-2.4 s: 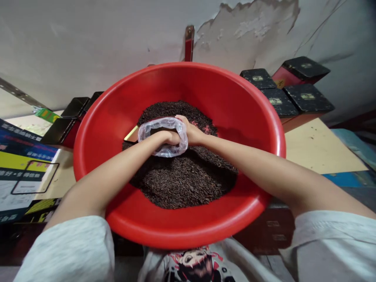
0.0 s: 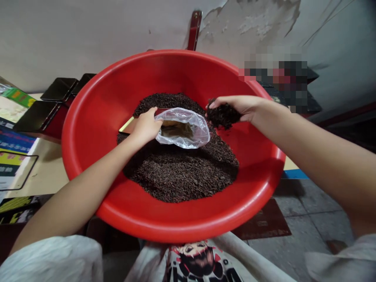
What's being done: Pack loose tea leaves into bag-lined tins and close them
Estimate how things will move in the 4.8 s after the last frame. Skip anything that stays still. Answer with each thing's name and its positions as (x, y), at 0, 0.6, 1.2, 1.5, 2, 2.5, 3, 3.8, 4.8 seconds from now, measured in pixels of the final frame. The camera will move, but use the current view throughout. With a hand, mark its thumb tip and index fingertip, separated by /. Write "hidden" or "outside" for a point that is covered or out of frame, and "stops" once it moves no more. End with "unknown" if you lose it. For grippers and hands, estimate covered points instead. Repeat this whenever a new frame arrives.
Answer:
red and black tin lined with a clear plastic bag: (180, 130) (187, 126) (181, 125) (181, 123) (188, 109) (194, 107) (194, 110) (193, 113) (191, 111)
left hand: (159, 120)/(159, 111) (171, 111)/(171, 124) (166, 113)/(169, 116) (163, 111)/(166, 113) (165, 106)/(165, 98) (181, 128)/(188, 119) (177, 124)/(173, 122) (157, 130)/(155, 128) (195, 180)/(188, 148)
right hand: (212, 102)/(205, 112) (177, 95)/(185, 78) (183, 117)/(174, 98) (178, 121)/(172, 106) (184, 134)/(186, 127) (195, 125)/(195, 127) (217, 82)/(220, 86) (200, 107)/(198, 119) (198, 106)/(195, 115)

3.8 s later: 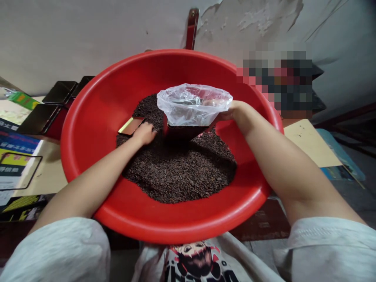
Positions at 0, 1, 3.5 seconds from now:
left hand: (155, 131)/(154, 129) (191, 181)/(186, 148) (178, 163)/(195, 157)

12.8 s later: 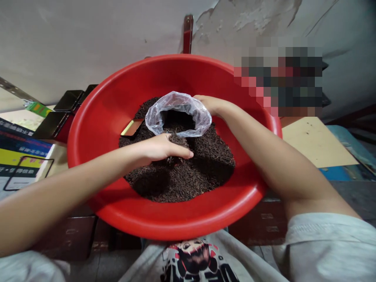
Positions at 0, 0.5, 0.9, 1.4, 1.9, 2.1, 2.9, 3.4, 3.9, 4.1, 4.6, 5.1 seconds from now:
red and black tin lined with a clear plastic bag: (178, 118) (187, 119) (184, 119) (179, 118) (180, 120) (182, 118) (188, 123) (181, 124) (182, 123) (182, 120) (183, 122) (189, 123)
left hand: (194, 157)/(192, 151) (187, 112)/(181, 101) (187, 128)/(186, 116) (175, 159)/(160, 146) (177, 165)/(167, 156) (180, 164)/(174, 159) (187, 118)/(186, 112) (197, 183)/(187, 167) (189, 163)/(182, 146) (192, 163)/(185, 149) (204, 168)/(205, 156) (189, 139)/(193, 112)
right hand: (189, 116)/(191, 115) (183, 114)/(186, 114) (186, 114)/(187, 117) (184, 112)/(188, 113) (187, 111)/(186, 113) (190, 111)/(188, 113) (184, 114)/(186, 114) (186, 115)/(185, 112) (186, 111)/(183, 111) (187, 110)/(183, 110) (185, 116)/(184, 111) (182, 114)/(184, 112)

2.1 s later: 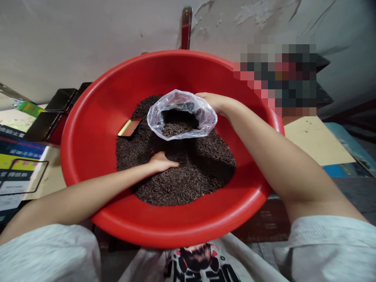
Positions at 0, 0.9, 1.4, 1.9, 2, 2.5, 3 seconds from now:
red and black tin lined with a clear plastic bag: (181, 118) (188, 123) (181, 124) (181, 124) (181, 120) (182, 123) (189, 123)
left hand: (180, 166)/(173, 160) (187, 118)/(186, 112) (198, 186)/(187, 169) (189, 164)/(181, 146) (191, 164)/(184, 150) (205, 172)/(206, 159) (189, 141)/(193, 112)
right hand: (189, 111)/(188, 112) (183, 114)/(185, 114) (186, 115)/(184, 112) (185, 111)/(183, 111) (186, 110)/(183, 109) (184, 116)/(183, 111) (181, 114)/(183, 112)

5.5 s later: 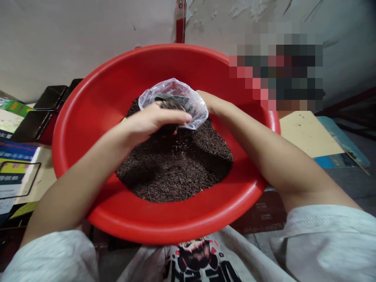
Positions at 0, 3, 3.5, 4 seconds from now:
red and black tin lined with a clear plastic bag: (176, 106) (184, 112) (182, 118) (177, 114)
left hand: (189, 119)/(187, 119) (192, 131)/(189, 118) (180, 123)/(180, 107) unknown
right hand: (182, 111)/(183, 109) (187, 115)/(185, 111) (188, 114)/(185, 114) (190, 108)/(189, 112)

